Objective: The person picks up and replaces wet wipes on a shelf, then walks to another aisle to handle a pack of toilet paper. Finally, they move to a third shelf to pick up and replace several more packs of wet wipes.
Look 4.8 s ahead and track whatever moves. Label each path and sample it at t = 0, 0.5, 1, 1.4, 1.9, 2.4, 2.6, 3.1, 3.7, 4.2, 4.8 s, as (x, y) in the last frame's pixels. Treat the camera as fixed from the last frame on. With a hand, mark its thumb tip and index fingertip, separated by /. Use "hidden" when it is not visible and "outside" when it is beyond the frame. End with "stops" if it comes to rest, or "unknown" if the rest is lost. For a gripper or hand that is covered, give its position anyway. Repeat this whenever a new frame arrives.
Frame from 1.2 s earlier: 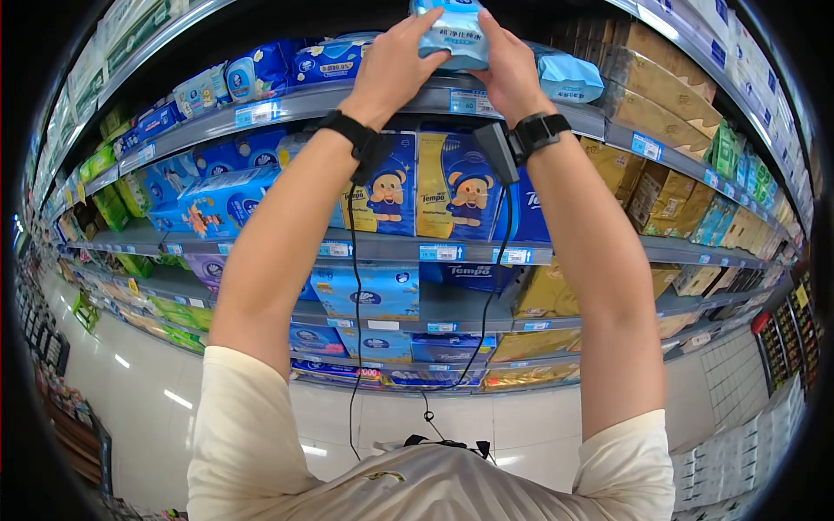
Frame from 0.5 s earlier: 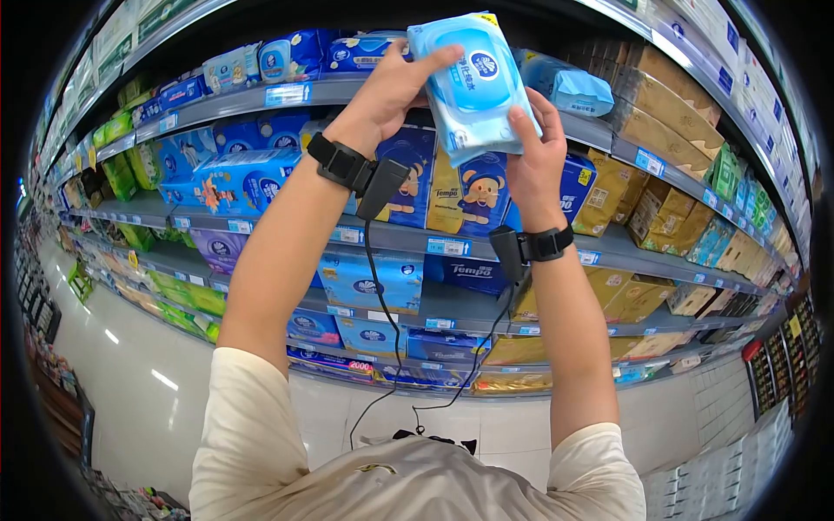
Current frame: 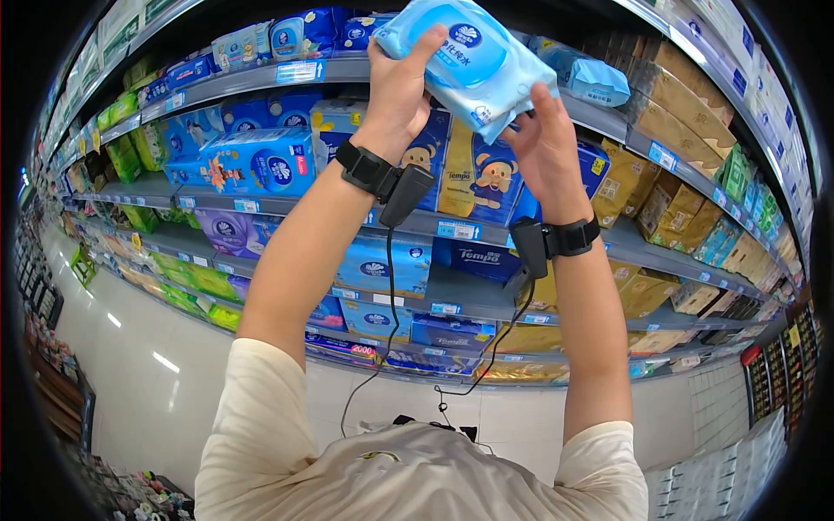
light blue wet wipes pack: (463, 65) (516, 49) (504, 33) (510, 29) (512, 29) (502, 34) (497, 34) (488, 41) stops
left hand: (449, 38)/(415, 24) (433, 14)/(421, 5) (492, 43)/outside (491, 17)/outside (496, 26)/outside (490, 36)/(468, 6) (486, 35)/(463, 12) (474, 39)/(456, 21) (490, 8)/(472, 8) (543, 57)/(525, 54) (623, 73)/(580, 56)
right hand: (535, 82)/(526, 67) (543, 54)/(556, 38) (532, 42)/(545, 28) (536, 22)/(541, 11) (534, 29)/(545, 22) (520, 34)/(537, 31) (515, 34)/(535, 32) (507, 40)/(526, 46) (529, 20)/(544, 26) (566, 55)/(570, 52) (623, 87)/(644, 83)

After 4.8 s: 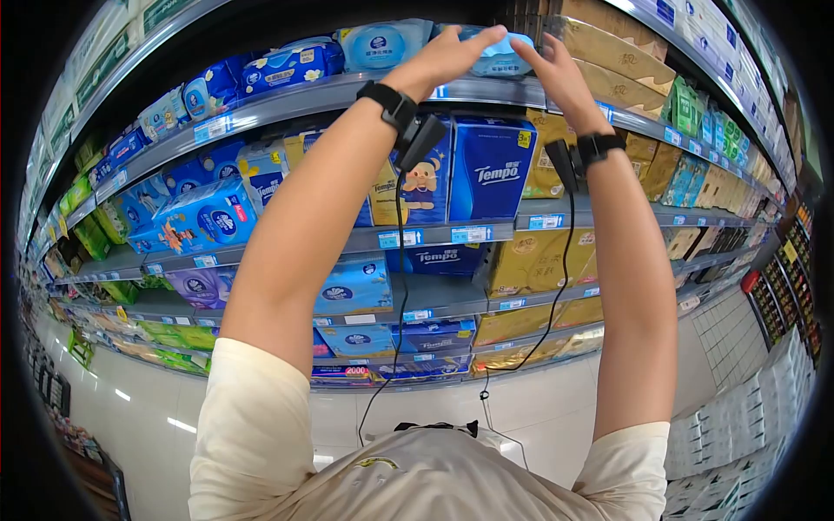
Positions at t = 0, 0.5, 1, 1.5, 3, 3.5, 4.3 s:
light blue wet wipes pack: (502, 56) (495, 56) (499, 52) (498, 26) (504, 70) (515, 39) (483, 33)
left hand: (504, 35)/(467, 32) (505, 42)/(479, 46) (498, 59)/(479, 56) (518, 48)/(493, 35) (481, 91)/(524, 58) (508, 30)/(476, 6) (464, 18)/outside
right hand: (515, 49)/(548, 38) (494, 35)/(506, 45) (505, 28)/(506, 41) (533, 12)/(522, 17) (557, 69)/(534, 63) (558, 54)/(568, 29) (524, 15)/(524, 4)

